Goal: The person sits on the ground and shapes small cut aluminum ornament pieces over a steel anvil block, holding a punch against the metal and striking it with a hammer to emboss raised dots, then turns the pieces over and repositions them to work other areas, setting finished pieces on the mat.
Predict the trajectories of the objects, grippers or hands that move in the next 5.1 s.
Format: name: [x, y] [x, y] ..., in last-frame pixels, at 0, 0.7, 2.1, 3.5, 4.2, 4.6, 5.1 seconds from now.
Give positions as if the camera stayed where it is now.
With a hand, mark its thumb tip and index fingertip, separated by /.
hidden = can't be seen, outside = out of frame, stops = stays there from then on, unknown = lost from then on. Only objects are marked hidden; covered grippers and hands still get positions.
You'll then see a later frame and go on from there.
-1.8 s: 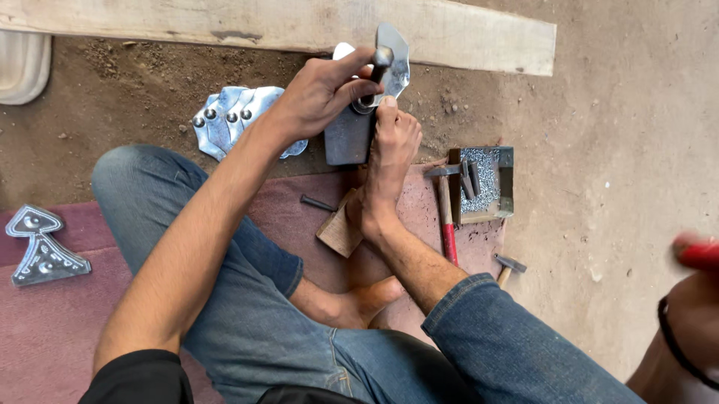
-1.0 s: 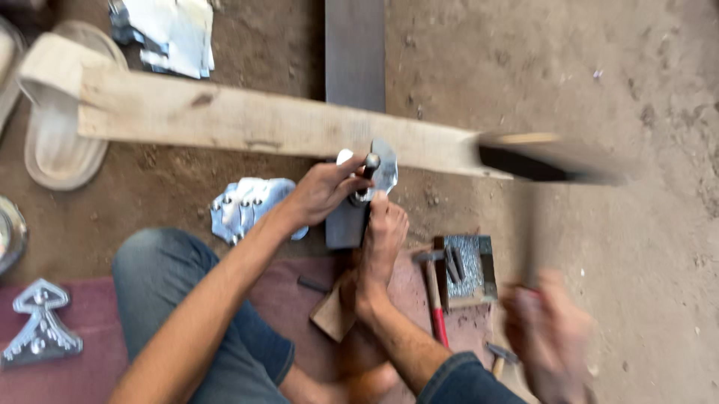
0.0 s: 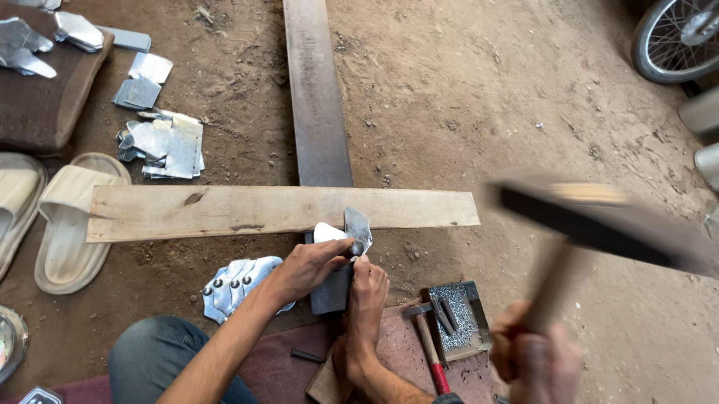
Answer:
dark steel punch: [354, 249] [309, 229] [311, 228] [218, 303] [218, 260] [225, 248] [95, 289]
large hammer with red grip: [558, 269] [372, 295] [392, 291] [396, 312] stops
two-lobed aluminum plate: [351, 232] [348, 240] [349, 239] [271, 289] [263, 279] [269, 284] [183, 267]
stack of embossed aluminum plates: [239, 288] [239, 288] [239, 288] [239, 288] [239, 288] [249, 306] [172, 306]
left hand: [343, 259]/[352, 239] [312, 236]/[311, 223] [307, 230]/[312, 222] [255, 304]/[237, 298] [251, 286]/[209, 263] [256, 287]/[219, 257] [168, 280]/[119, 292]
right hand: [517, 328]/[499, 325] [395, 330]/[398, 330] [411, 332]/[405, 341] [323, 307]/[320, 302] stops

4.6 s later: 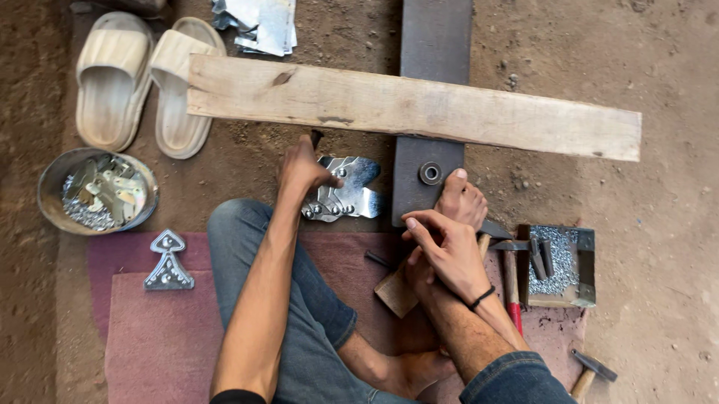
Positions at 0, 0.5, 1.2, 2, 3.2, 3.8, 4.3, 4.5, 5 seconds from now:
dark steel punch: [316, 139] [207, 160] outside outside [360, 174] [355, 130] hidden hidden hidden
two-lobed aluminum plate: [355, 183] [276, 152] [271, 145] stops
stack of embossed aluminum plates: [333, 203] [264, 189] [259, 169] stops
bunch of small aluminum blanks: hidden hidden hidden outside [401, 176] [400, 145] [422, 49] [424, 45] [427, 47]
small tapered aluminum blank: hidden hidden hidden hidden [424, 188] [462, 193] [474, 201] [480, 201] [473, 201]
left hand: [342, 184]/[309, 147] [264, 163]/[225, 166] outside/[65, 2] outside [408, 192]/[370, 191] [401, 147]/[369, 143] [428, 35]/[409, 25] [432, 38]/[413, 20] [424, 37]/[407, 28]
right hand: [413, 223]/[407, 220] [410, 220]/[405, 216] [439, 217]/[431, 224] [477, 208]/[466, 215] [436, 202]/[436, 185] [473, 198]/[465, 186] [488, 208]/[480, 196] stops

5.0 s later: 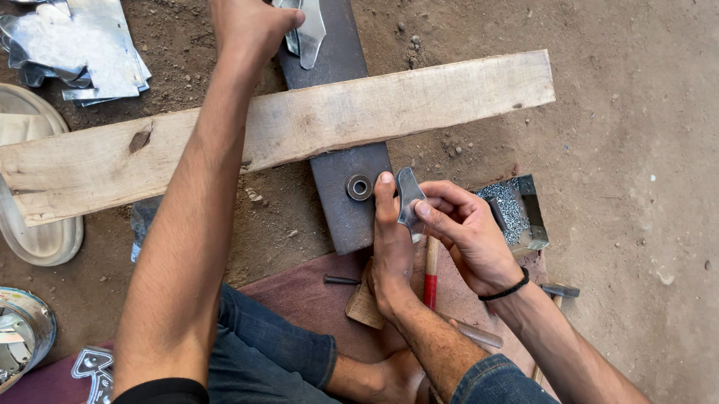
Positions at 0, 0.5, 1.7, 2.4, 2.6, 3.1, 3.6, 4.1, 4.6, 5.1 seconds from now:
dark steel punch: hidden hidden [244, 62] [308, 228] [313, 229] [313, 230] [309, 229] stops
small tapered aluminum blank: [409, 201] [409, 202] [415, 199] [367, 236] [373, 237] [369, 245] [363, 241] [362, 244] stops
left hand: [299, 19]/[275, 12] [332, 34]/outside [302, 63]/[277, 88] [359, 239]/[321, 240] [363, 247]/[326, 243] [362, 258]/[329, 242] [358, 255]/[321, 242] stops
right hand: [425, 208]/[414, 191] [423, 209]/[414, 191] [428, 208]/[421, 191] [382, 251]/[379, 232] [389, 249]/[389, 229] [387, 251]/[381, 230] [372, 281]/[371, 235] stops

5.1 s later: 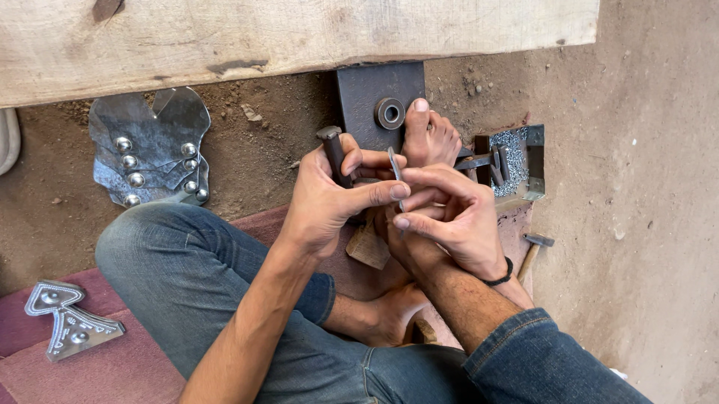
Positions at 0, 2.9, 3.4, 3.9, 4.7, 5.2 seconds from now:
dark steel punch: [336, 155] hidden [281, 118] [318, 143] [326, 58] [335, 71]
small tapered aluminum blank: [397, 180] hidden [357, 120] [379, 122] [389, 61] [401, 60]

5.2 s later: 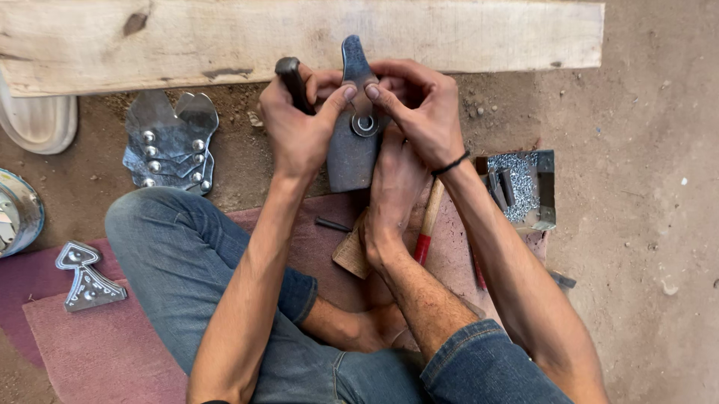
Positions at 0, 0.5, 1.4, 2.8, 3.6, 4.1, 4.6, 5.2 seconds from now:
dark steel punch: [294, 85] [284, 84] [287, 114] [285, 122] [286, 85] [298, 99] [360, 97] [373, 107]
small tapered aluminum blank: [359, 79] [354, 83] [349, 97] [352, 107] [356, 87] [357, 90] [365, 118] hidden
left hand: [349, 87]/[318, 101] [339, 86]/[310, 106] [346, 110]/[321, 130] [346, 125]/[306, 141] [344, 86]/[310, 101] [304, 61]/[310, 76] [362, 99]/[370, 90] [373, 122]/[375, 109]
right hand: [374, 90]/[376, 74] [365, 78]/[368, 63] [354, 135]/[366, 81] [368, 151]/[375, 98] [371, 90]/[371, 80] [370, 90]/[371, 79] [375, 87]/[376, 82] [399, 91]/[400, 94]

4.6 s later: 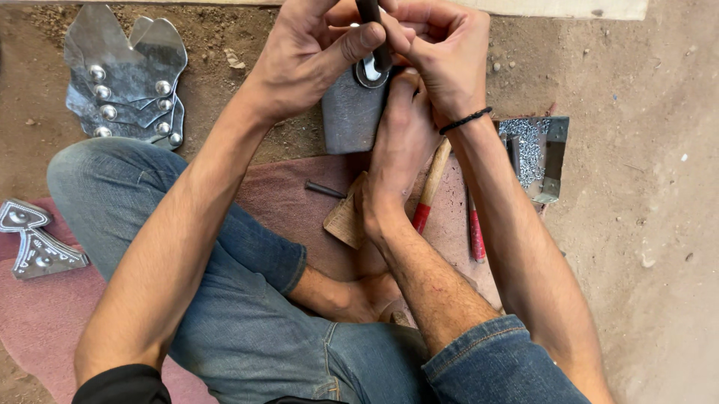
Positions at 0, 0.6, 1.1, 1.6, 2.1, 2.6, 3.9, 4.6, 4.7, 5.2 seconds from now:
dark steel punch: [374, 31] [386, 47] [397, 38] [403, 47] [406, 46] [403, 45] outside [399, 4] outside [331, 28]
large hammer with red grip: [434, 182] [434, 182] [447, 173] outside outside outside [437, 152] [486, 167] [408, 130] [450, 177]
small tapered aluminum blank: [372, 63] hidden hidden [359, 5] [361, 8] [360, 10] [369, 53] [369, 52] [368, 46] [363, 17]
left hand: [378, 34]/[387, 22] [385, 67]/[388, 51] [395, 63]/[386, 40] [394, 70]/[408, 29] [395, 68]/[405, 33] [391, 64]/[403, 33] outside outside/[419, 1] outside [366, 36]/[334, 40]
right hand: [387, 22]/[387, 16] [414, 31]/[414, 36] [416, 132]/[427, 121] [513, 210]/[524, 196] [454, 157]/[460, 149] [454, 148]/[456, 139] [439, 204]/[443, 198] [444, 202]/[446, 198] [432, 193]/[439, 195] [443, 175]/[457, 173]

